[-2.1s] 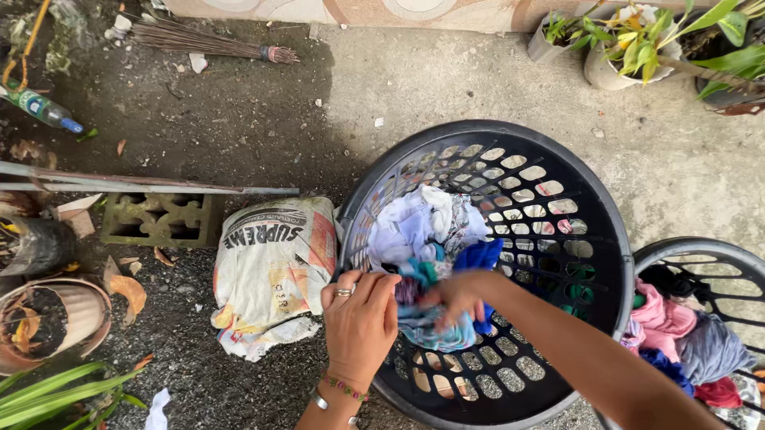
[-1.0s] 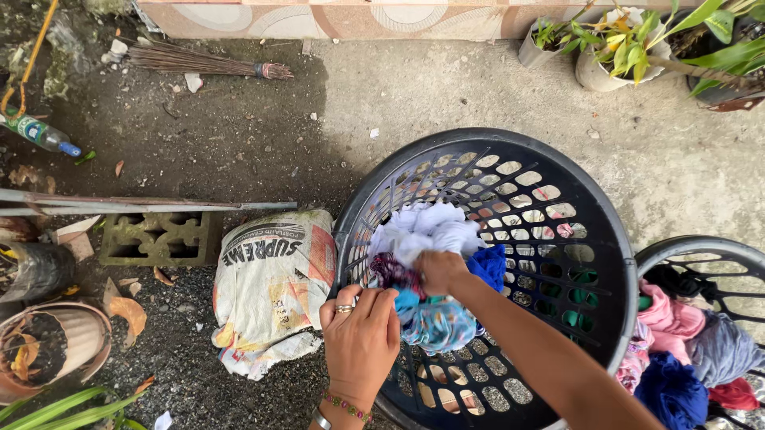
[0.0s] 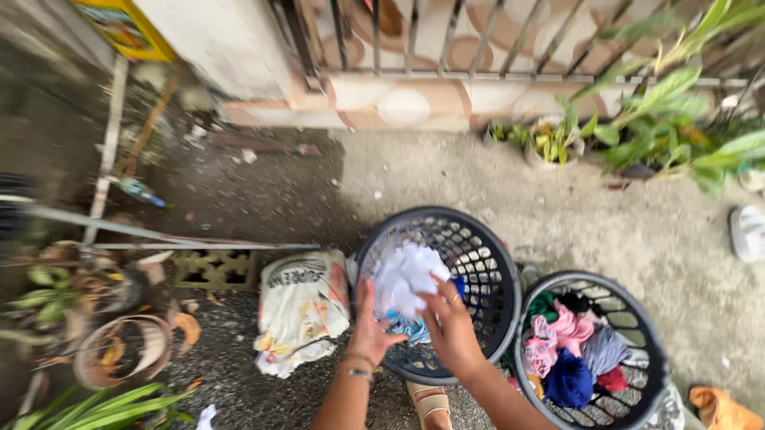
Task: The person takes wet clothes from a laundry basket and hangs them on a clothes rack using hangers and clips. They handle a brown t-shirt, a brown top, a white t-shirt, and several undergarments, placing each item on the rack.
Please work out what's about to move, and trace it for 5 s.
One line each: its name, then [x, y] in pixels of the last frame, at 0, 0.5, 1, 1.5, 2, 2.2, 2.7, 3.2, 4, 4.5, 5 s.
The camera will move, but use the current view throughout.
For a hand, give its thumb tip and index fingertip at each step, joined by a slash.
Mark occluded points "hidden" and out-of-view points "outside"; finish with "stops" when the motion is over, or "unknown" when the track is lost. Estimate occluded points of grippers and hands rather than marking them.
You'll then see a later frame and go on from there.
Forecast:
white t-shirt: [403, 287] hidden outside hidden hidden hidden hidden hidden hidden hidden hidden
left hand: [373, 283]/[379, 279] outside/[266, 421] outside unknown
right hand: [425, 311]/[419, 296] outside/[354, 349] [61, 404]/outside outside unknown

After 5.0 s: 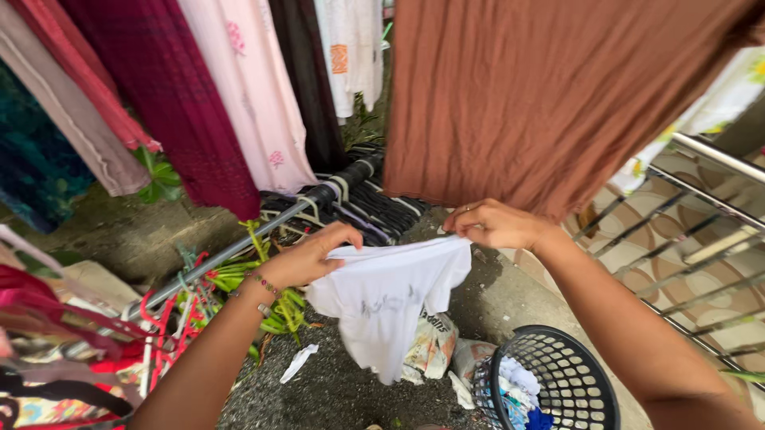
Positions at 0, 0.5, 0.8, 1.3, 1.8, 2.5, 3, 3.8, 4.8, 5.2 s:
white t-shirt: [388, 296] [358, 284] [294, 298] [332, 328] [365, 298] [470, 289] [430, 255] [462, 232] [443, 243] [456, 211]
beige plastic hanger: hidden [332, 233] [328, 229] [368, 267] [527, 154] [508, 174] [485, 151] [512, 106] [509, 80] [502, 30]
left hand: [338, 264]/[353, 250] [326, 293]/[345, 265] [318, 293]/[329, 265] [318, 300]/[334, 273] [386, 251]/[420, 242] [344, 186]/[381, 176] [336, 154]/[370, 137] [356, 109]/[377, 99] [349, 106]/[348, 94] [327, 80]/[329, 68]
right hand: [467, 235]/[464, 238] [362, 245]/[362, 244] [338, 239]/[339, 231] [388, 293]/[386, 287] [603, 230]/[537, 234] [546, 156]/[529, 188] [523, 147]/[520, 187] [515, 106]/[534, 113] [597, 126]/[579, 127] [625, 111]/[614, 111]

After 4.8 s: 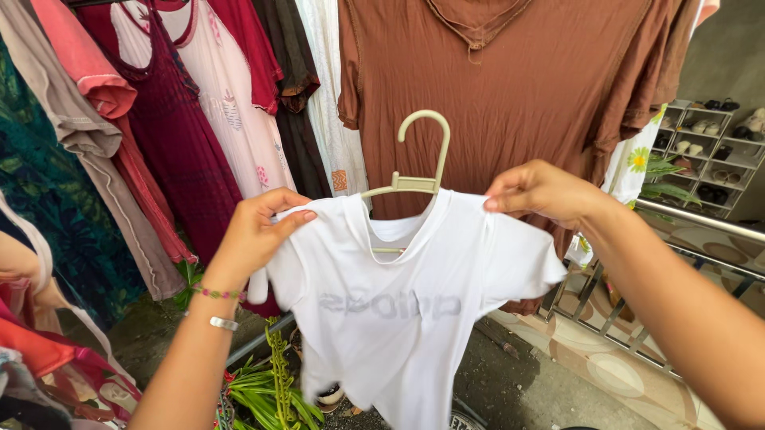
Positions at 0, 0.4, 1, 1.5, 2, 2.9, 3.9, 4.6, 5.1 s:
white t-shirt: [394, 305] [398, 278] [416, 267] [537, 148] [453, 78] [501, 13] [334, 83] [106, 0] outside
beige plastic hanger: [415, 185] [401, 159] [399, 123] outside outside outside outside outside outside
brown V-neck top on white hanger: [502, 102] [502, 102] [502, 102] [502, 102] [502, 102] [405, 167] [451, 97] [169, 78] outside
left hand: [312, 214]/[312, 206] [296, 200]/[298, 193] [288, 178]/[289, 170] [282, 152]/[280, 114] [302, 87]/[310, 70] [403, 21]/outside outside outside outside
right hand: [490, 206]/[484, 207] [504, 194]/[501, 194] [533, 178]/[529, 185] outside outside outside outside outside outside

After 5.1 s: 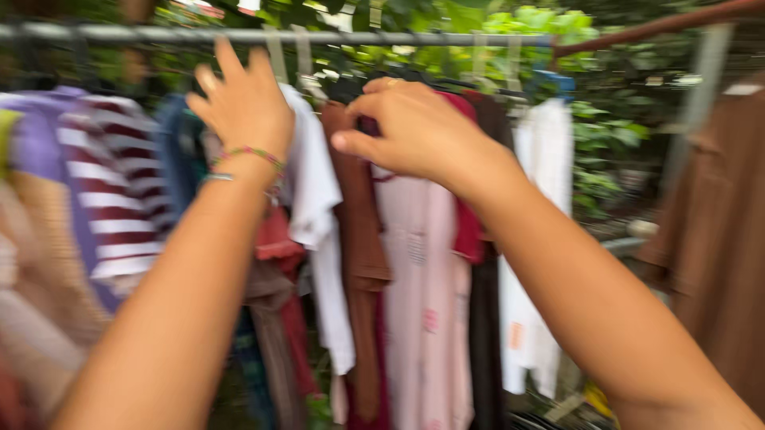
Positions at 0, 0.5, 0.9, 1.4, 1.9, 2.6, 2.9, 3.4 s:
white t-shirt: [314, 221] [333, 253] [347, 277] [367, 310] [321, 252] [271, 233] [266, 186] [305, 259]
beige plastic hanger: [279, 66] [293, 69] [304, 72] [321, 76] [283, 63] [258, 90] [242, 63] [231, 63]
brown crew-neck t-shirt on black hanger: [711, 239] outside outside hidden hidden [358, 249] [303, 237] [349, 238]
left hand: [269, 92]/[257, 63] [554, 130]/[567, 94] [560, 193]/[567, 165] [359, 127]/[358, 110] [288, 97]/[277, 92] [236, 123]/[232, 124] [233, 124]/[233, 124] [313, 71]/[310, 63]
right hand: [341, 139]/[356, 115] outside outside unknown

